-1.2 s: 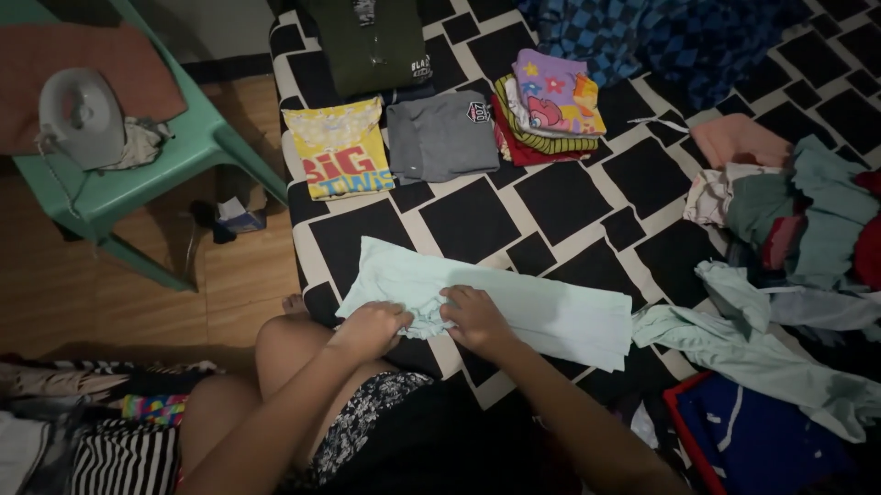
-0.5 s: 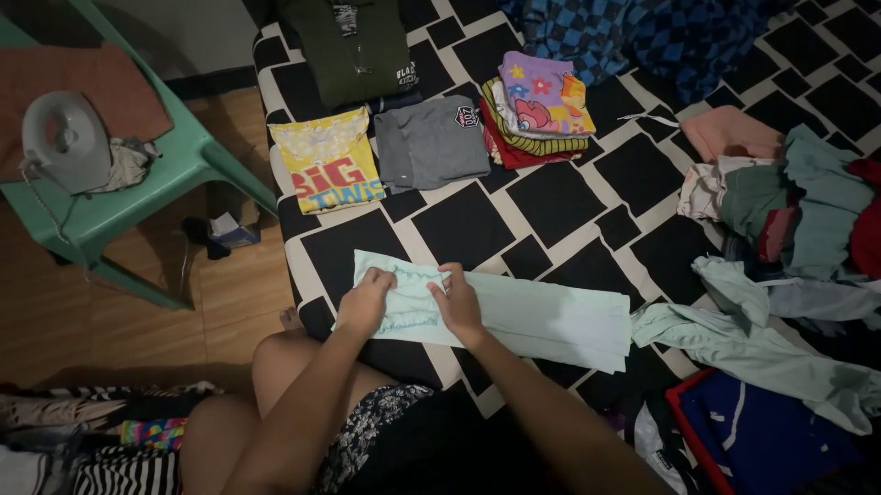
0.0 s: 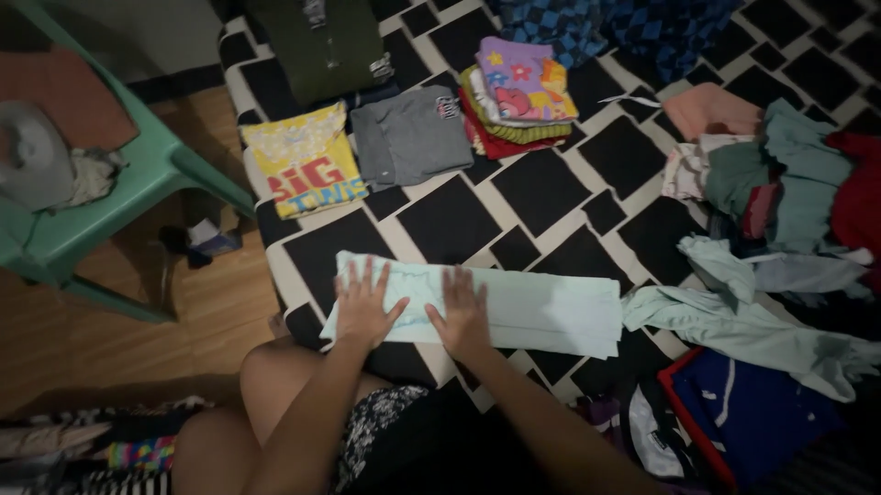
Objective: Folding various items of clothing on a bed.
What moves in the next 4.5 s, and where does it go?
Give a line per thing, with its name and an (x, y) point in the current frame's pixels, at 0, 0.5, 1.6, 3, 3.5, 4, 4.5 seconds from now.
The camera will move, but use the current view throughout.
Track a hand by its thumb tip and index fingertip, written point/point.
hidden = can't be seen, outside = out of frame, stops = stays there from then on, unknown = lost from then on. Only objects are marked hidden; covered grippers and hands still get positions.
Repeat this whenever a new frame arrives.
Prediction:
light mint-blue shirt: (475, 305) (468, 304) (471, 302) (440, 304) stops
left hand: (405, 299)/(381, 262) (407, 303)/(381, 264) (496, 340)/(490, 326) (517, 318)/(504, 311) (516, 332)/(503, 316) (502, 358)/(499, 329) (506, 345)/(496, 319)
right hand: (429, 307)/(447, 269) (582, 319)/(628, 306) (589, 325)/(596, 336) (540, 276)/(542, 275) (537, 285)/(542, 274) (491, 310)/(514, 268) (520, 325)/(562, 304)

